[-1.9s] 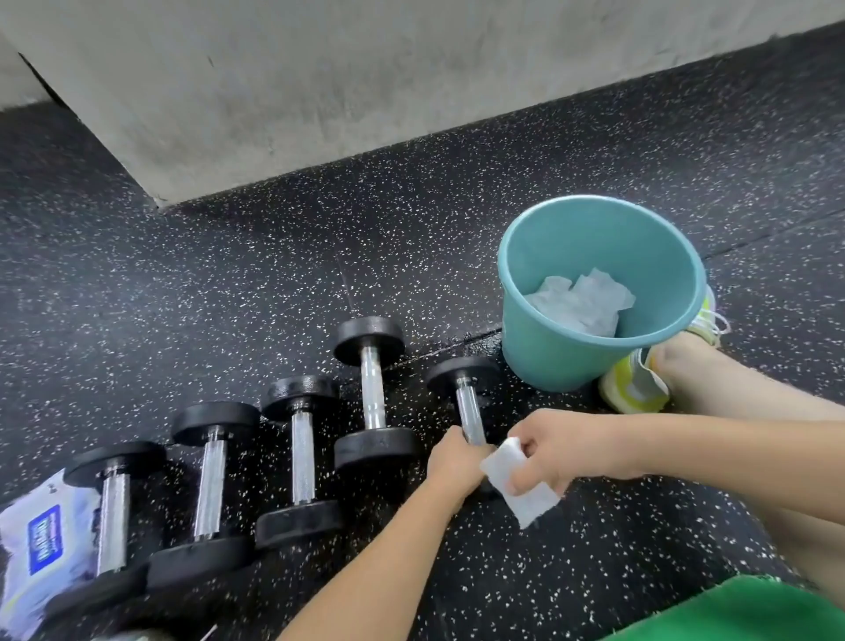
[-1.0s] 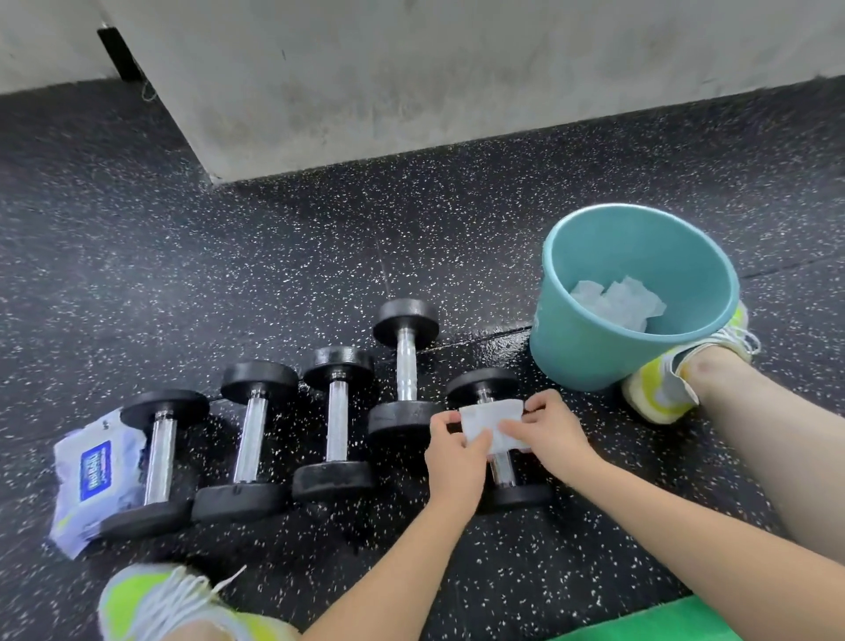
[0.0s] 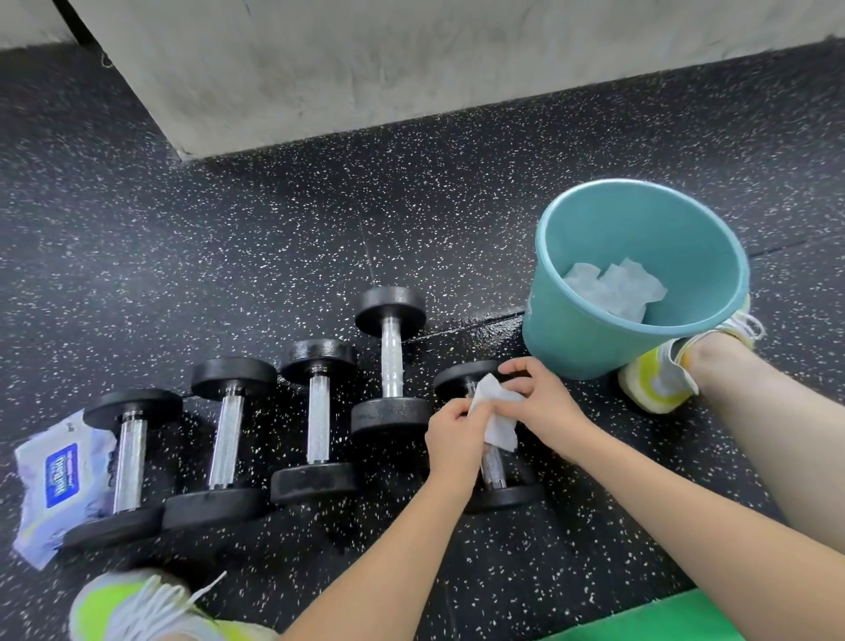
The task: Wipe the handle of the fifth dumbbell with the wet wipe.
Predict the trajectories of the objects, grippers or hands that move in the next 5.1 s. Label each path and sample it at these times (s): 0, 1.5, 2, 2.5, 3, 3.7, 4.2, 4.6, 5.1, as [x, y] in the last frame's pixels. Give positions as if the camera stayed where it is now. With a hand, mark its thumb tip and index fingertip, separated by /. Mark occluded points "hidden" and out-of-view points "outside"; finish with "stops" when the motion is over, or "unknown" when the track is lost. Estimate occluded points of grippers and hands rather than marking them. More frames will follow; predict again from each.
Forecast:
white wet wipe: [496, 410] [496, 415] [487, 412] [490, 417] [476, 413] [478, 397] [507, 445] [506, 461] [487, 418]
left hand: [494, 402]/[490, 411] [466, 422]/[480, 415] [480, 411]/[478, 389] [478, 411]/[473, 396] [471, 413]/[471, 401] [473, 396]/[472, 398] [497, 451]/[494, 442] [495, 472]/[494, 463] [482, 415]/[483, 415]
right hand: [490, 405]/[499, 374] [487, 404]/[490, 392] [486, 411]/[490, 394] [495, 401]/[493, 406] [485, 416]/[486, 411] [481, 401]/[481, 393] [513, 451]/[512, 443] [521, 479]/[517, 471] [497, 429]/[498, 420]

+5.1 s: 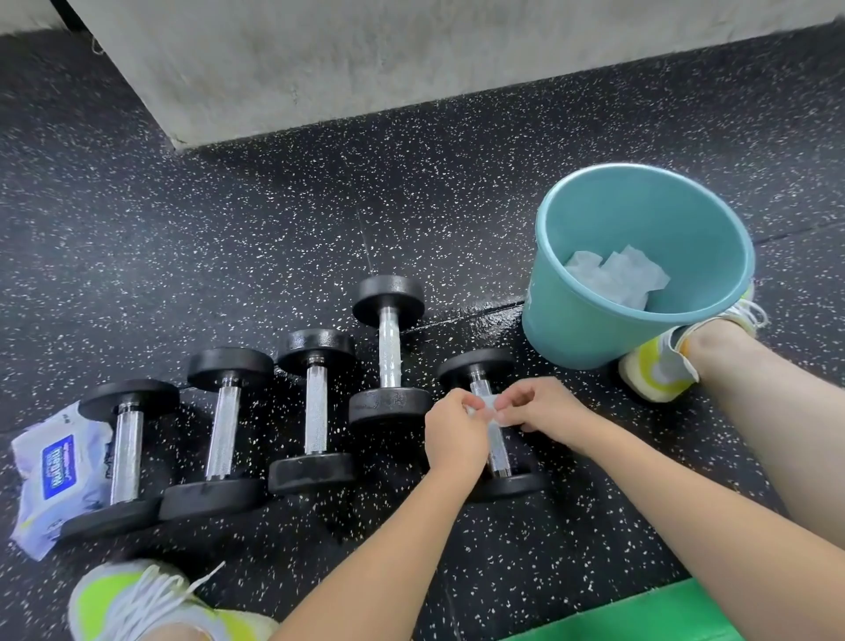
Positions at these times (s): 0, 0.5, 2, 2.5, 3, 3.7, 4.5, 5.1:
white wet wipe: [486, 408] [477, 388] [499, 418] [494, 381] [505, 391] [530, 449] [514, 401] [508, 382]
small black dumbbell with chrome handle: [492, 427] [490, 427] [502, 425] [506, 425] [516, 423] stops
left hand: [482, 405]/[482, 405] [474, 383]/[471, 379] [497, 415]/[493, 414] [493, 381]/[489, 383] [502, 392]/[496, 390] [538, 467]/[520, 459] [503, 400]/[500, 397] [499, 385]/[496, 385]
right hand: [497, 420]/[497, 410] [485, 385]/[481, 378] [511, 429]/[509, 419] [501, 384]/[499, 375] [508, 392]/[511, 387] [545, 464]/[547, 458] [514, 402]/[522, 397] [509, 380]/[516, 376]

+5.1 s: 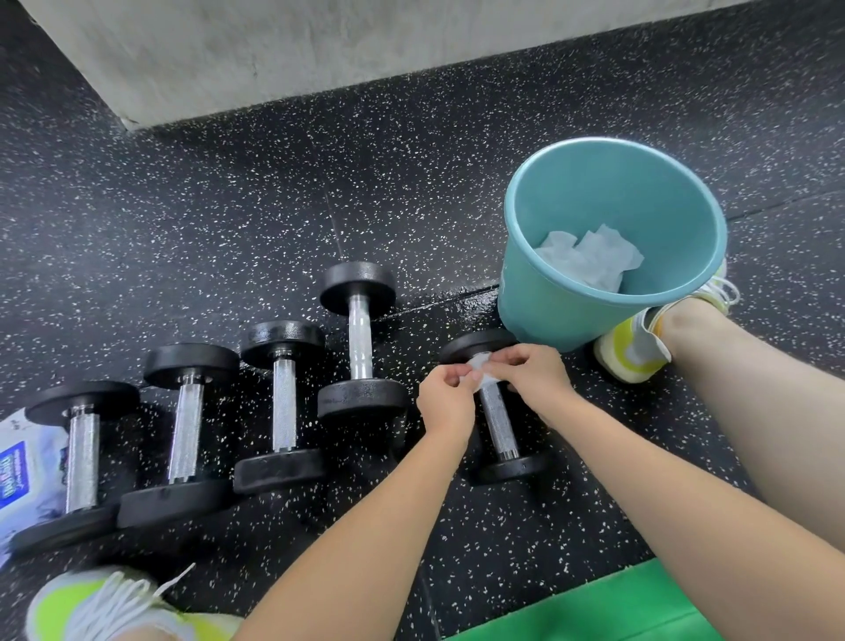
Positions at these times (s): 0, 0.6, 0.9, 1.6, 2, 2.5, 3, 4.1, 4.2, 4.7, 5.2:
white wet wipe: [482, 369] [502, 428] [503, 438] [482, 382] [486, 368] [472, 377] [470, 380] [477, 450] stops
small black dumbbell with chrome handle: [495, 410] [498, 409] [497, 409] [494, 409] [504, 408] [482, 416] [477, 420] stops
left hand: [473, 372]/[470, 372] [498, 435]/[486, 426] [502, 453]/[488, 441] [475, 387]/[462, 380] [483, 371]/[488, 390] [472, 376]/[492, 415] [473, 375]/[473, 403] [475, 466]/[474, 438] [476, 459]/[475, 435] [474, 463]/[466, 444] [466, 461]/[459, 446]
right hand: [483, 367]/[489, 362] [507, 439]/[515, 430] [511, 453]/[521, 438] [482, 387]/[497, 374] [489, 365]/[492, 365] [478, 375]/[472, 379] [469, 370]/[468, 378] [477, 452]/[474, 451] [475, 447]/[474, 450] [478, 453]/[478, 439] [486, 463]/[484, 448]

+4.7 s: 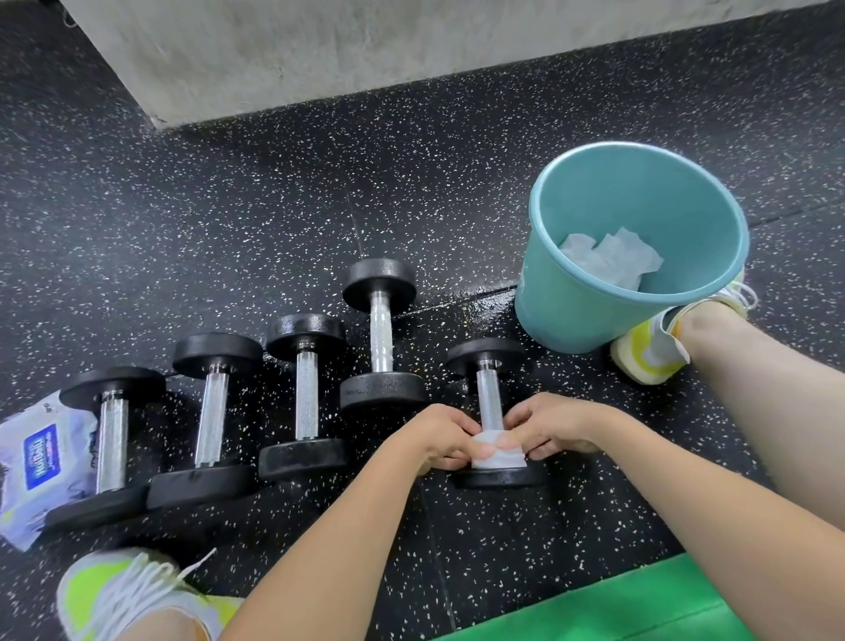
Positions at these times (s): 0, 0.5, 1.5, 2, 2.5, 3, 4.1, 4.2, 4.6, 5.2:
white wet wipe: [498, 451] [494, 448] [496, 378] [506, 429] [503, 431] [496, 383] [509, 450] [509, 450] [502, 415] [513, 374]
small black dumbbell with chrome handle: [491, 414] [491, 413] [503, 417] [503, 415] [500, 414] [502, 416] [505, 413] [504, 413] [502, 414] [522, 415]
left hand: [493, 458]/[485, 439] [485, 455]/[478, 441] [488, 376]/[480, 385] [498, 428]/[484, 431] [496, 432]/[480, 434] [485, 382]/[481, 389] [501, 455]/[487, 451] [504, 459]/[487, 452] [491, 415]/[480, 421] [502, 373]/[496, 386]
right hand: [497, 448]/[496, 435] [505, 458]/[502, 444] [504, 376]/[507, 380] [515, 438]/[522, 436] [514, 439]/[521, 438] [504, 387]/[509, 383] [528, 467]/[536, 463] [528, 467]/[536, 462] [510, 424]/[517, 420] [514, 370]/[523, 372]

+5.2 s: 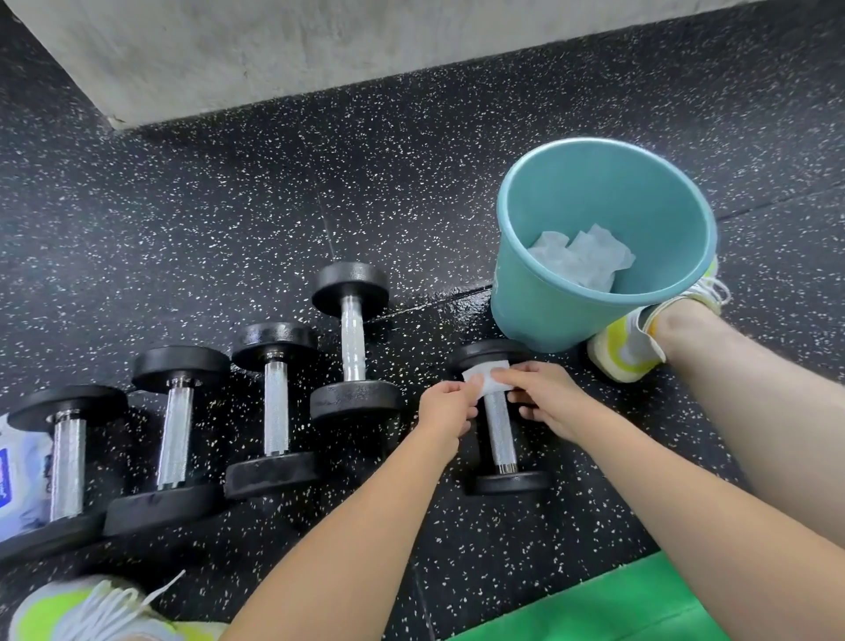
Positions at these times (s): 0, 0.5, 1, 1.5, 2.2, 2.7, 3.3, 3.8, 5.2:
white wet wipe: [488, 377] [507, 431] [511, 439] [509, 398] [497, 377] [455, 375] [459, 383] [474, 442] [472, 378]
small black dumbbell with chrome handle: [499, 419] [510, 416] [510, 416] [515, 417] [510, 418] [459, 419] [462, 417] [472, 417] [472, 419]
left hand: [478, 376]/[472, 390] [502, 435]/[487, 441] [506, 438]/[488, 438] [501, 397]/[491, 403] [488, 377]/[529, 423] [445, 371]/[465, 412] [455, 389]/[459, 404] [467, 450]/[461, 446] [460, 370]/[455, 376]
right hand: [490, 373]/[499, 374] [514, 441]/[520, 442] [516, 446]/[527, 450] [514, 407]/[514, 408] [501, 376]/[495, 378] [458, 378]/[451, 378] [460, 388]/[459, 389] [474, 463]/[477, 461] [472, 372]/[480, 378]

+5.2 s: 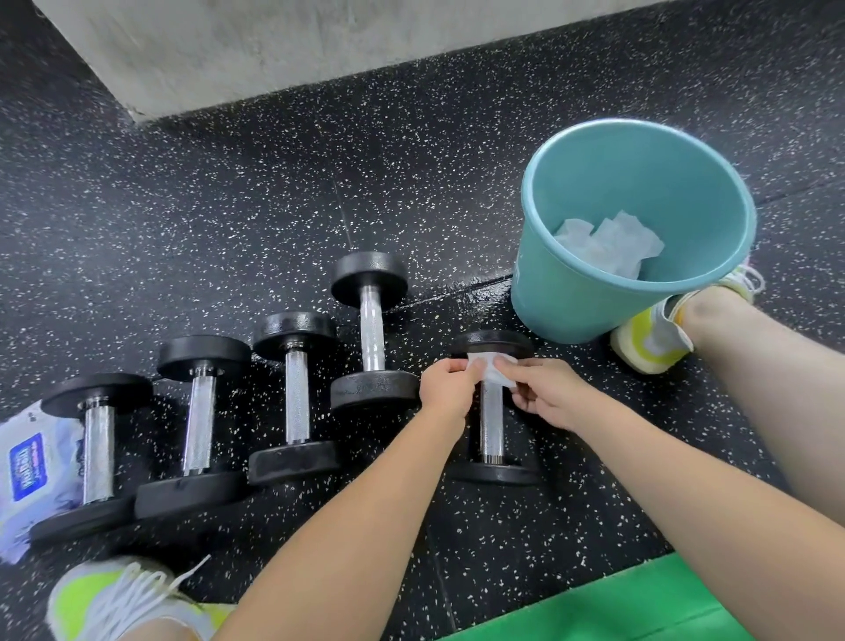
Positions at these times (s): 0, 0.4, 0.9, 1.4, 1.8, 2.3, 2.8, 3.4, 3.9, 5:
white wet wipe: [492, 369] [496, 409] [493, 442] [495, 397] [496, 381] [516, 371] [532, 394] [541, 444] [536, 449] [533, 398]
small black dumbbell with chrome handle: [492, 410] [496, 408] [496, 407] [495, 408] [497, 410] [514, 412] [536, 414] stops
left hand: [480, 360]/[475, 367] [483, 406]/[477, 406] [485, 449]/[473, 441] [481, 398]/[475, 396] [482, 377]/[478, 379] [505, 363]/[498, 373] [521, 391]/[508, 395] [529, 457]/[518, 451] [525, 452]/[513, 456] [520, 395]/[508, 404]
right hand: [492, 363]/[500, 368] [495, 416]/[503, 420] [497, 461]/[505, 456] [497, 398]/[504, 405] [497, 374]/[503, 379] [517, 358]/[524, 366] [530, 401]/[533, 404] [550, 454]/[548, 450] [553, 462]/[562, 461] [540, 399]/[547, 403]

